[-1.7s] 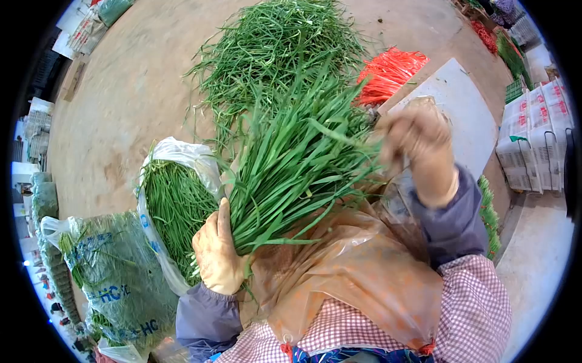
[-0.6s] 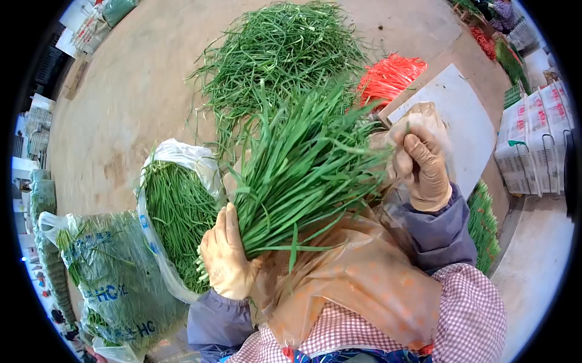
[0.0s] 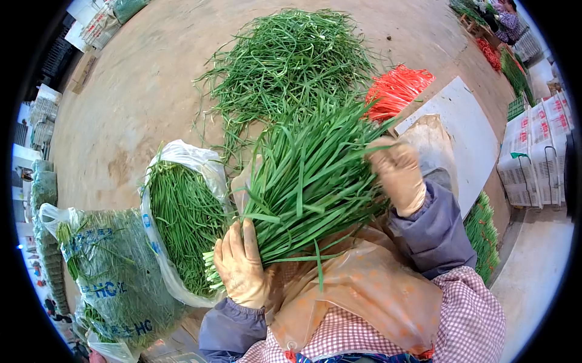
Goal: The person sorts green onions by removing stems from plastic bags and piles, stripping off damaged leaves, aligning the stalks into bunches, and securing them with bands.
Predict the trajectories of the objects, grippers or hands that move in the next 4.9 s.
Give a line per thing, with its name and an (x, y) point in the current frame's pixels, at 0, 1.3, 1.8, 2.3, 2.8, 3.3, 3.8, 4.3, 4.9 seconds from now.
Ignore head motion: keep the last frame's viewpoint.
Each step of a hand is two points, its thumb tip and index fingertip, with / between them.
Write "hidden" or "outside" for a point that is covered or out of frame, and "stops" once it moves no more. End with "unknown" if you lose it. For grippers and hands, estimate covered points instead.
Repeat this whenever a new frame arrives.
large green onion bunch tied with a red band: (296, 195) (292, 203) (302, 211) (300, 210) (291, 213) (299, 207) (315, 202) (313, 201) (313, 208)
left hand: (269, 266)/(243, 219) (271, 263)/(275, 239) (281, 268)/(272, 233) (286, 264)/(274, 232) (289, 264)/(286, 237) (282, 260)/(287, 240) (283, 263)/(287, 241) (284, 263)/(286, 241) (294, 271)/(286, 245)
right hand: (368, 151)/(364, 150) (323, 259)/(305, 251) (400, 125)/(399, 119) (333, 265)/(318, 253) (324, 222)/(302, 215) (328, 204)/(332, 202) (372, 123)/(372, 118) (351, 121)/(350, 126) (371, 173)/(374, 167)

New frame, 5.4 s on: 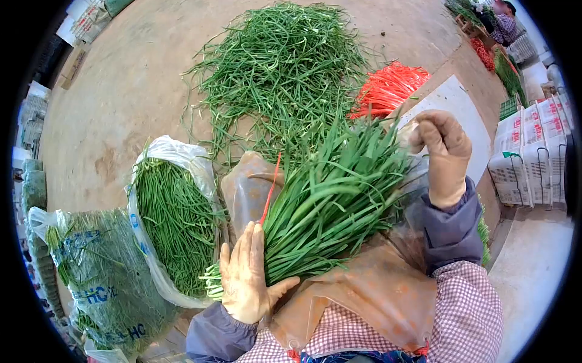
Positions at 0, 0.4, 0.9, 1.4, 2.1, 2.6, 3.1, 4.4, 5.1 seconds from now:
large green onion bunch tied with a red band: (309, 213) (312, 220) (313, 227) (316, 230) (323, 219) (322, 223) (315, 229) (311, 248) (319, 209)
left hand: (295, 285)/(254, 227) (298, 285)/(266, 234) (301, 284)/(272, 236) (304, 283)/(277, 238) (302, 285)/(275, 236) (300, 284)/(284, 244) (305, 282)/(288, 243) (300, 281)/(277, 243) (299, 288)/(266, 239)
right hand: (415, 127)/(414, 124) (381, 153)/(372, 145) (340, 157)/(345, 150) (323, 197)/(326, 193) (358, 227)/(363, 208) (406, 133)/(409, 124) (341, 166)/(345, 161) (308, 222)/(306, 216) (286, 254)/(275, 244)

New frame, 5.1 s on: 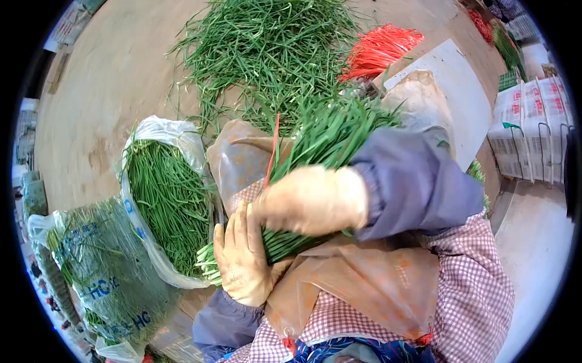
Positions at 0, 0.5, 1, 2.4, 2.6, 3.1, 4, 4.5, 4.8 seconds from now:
large green onion bunch tied with a red band: (307, 172) (305, 196) (261, 197) (274, 153) (280, 161) (284, 173) (303, 174) (300, 174) (308, 175)
left hand: (291, 260)/(251, 208) (285, 258)/(248, 201) (247, 285)/(236, 234) (246, 244)/(207, 194) (263, 240)/(240, 196) (289, 243)/(292, 214) (269, 257)/(236, 191) (268, 247)/(244, 191) (277, 245)/(242, 193)
right hand: (269, 223)/(257, 213) (350, 148)/(338, 114) (357, 121)/(348, 108) (312, 100)/(310, 100) (374, 46)/(366, 42) (360, 131)/(351, 123) (380, 128)/(381, 107) (383, 188)/(377, 182) (401, 146)/(390, 148)

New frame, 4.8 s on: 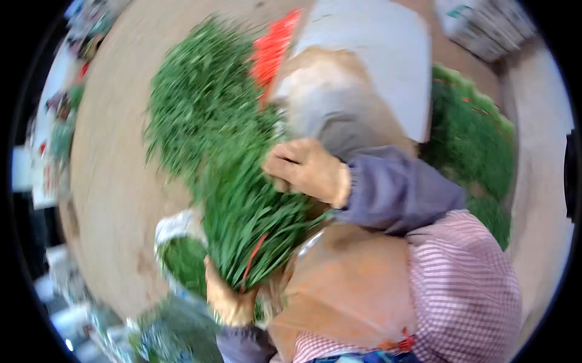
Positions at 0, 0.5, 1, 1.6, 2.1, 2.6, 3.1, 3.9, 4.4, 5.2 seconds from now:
large green onion bunch tied with a red band: (250, 218) (195, 227) (427, 61) (503, 124) (523, 184) (458, 235) (455, 233) (461, 219) (443, 200) (475, 205)
left hand: (254, 278)/(208, 256) (196, 254)/(184, 234) (386, 134)/(344, 92) (470, 134)/(407, 72) (329, 89)/(309, 73) (241, 111)/(243, 110) (238, 142)/(239, 139) (264, 188)/(263, 180) (247, 202)/(247, 195) unknown
right hand: (268, 168)/(267, 173) (263, 267)/(256, 243) (456, 164)/(398, 96) (489, 136)/(471, 112) (516, 193)/(507, 184) (437, 234)/(427, 242) (429, 238)/(422, 252) (414, 245)/(411, 252) (409, 241)/(409, 251) (429, 237)/(433, 213)

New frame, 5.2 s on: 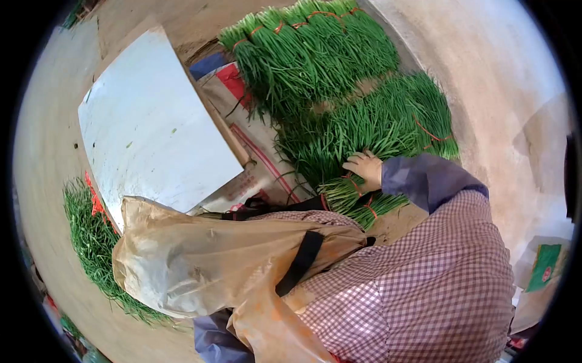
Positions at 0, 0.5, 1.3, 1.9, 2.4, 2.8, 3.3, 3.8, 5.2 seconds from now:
large green onion bunch tied with a red band: (366, 163) (377, 169) (317, 173) (317, 173) (317, 173) hidden hidden hidden hidden
red plastic tie strip: hidden hidden hidden hidden hidden hidden (89, 230) (144, 123) hidden
right hand: (359, 191)/(343, 167) (367, 205)/(344, 184) (316, 182)/(306, 180) (303, 148)/(296, 144) (281, 56)/(284, 60) (104, 235)/(103, 227) (83, 233)/(86, 232) (117, 90)/(120, 82) (213, 350)/(212, 354)

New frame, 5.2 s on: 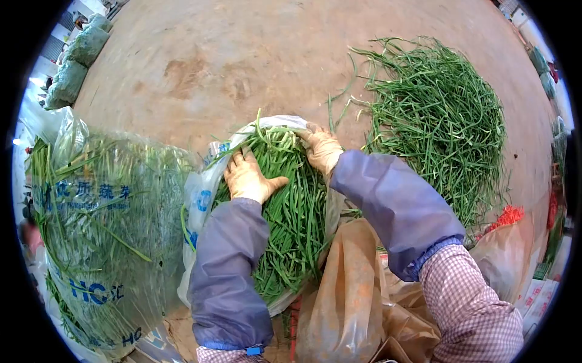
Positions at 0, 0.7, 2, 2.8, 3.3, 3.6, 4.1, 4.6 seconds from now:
handful of loose green onions: hidden (289, 174) (284, 198) (284, 208) (272, 239) (264, 280) (284, 276) (450, 226)
left hand: (278, 179)/(239, 143) (256, 174)/(236, 146) (287, 230)/(263, 199) (255, 173)/(257, 156) (253, 172)/(247, 149) (249, 172)/(247, 148) (294, 219)/(302, 211) (276, 199)/(278, 178)
right hand: (308, 147)/(296, 132) (304, 155)/(297, 142) (272, 204)/(274, 171) (279, 206)/(282, 190) (267, 244)/(268, 229) (261, 294)/(257, 287) (284, 272)/(281, 257) (513, 199)/(510, 176)

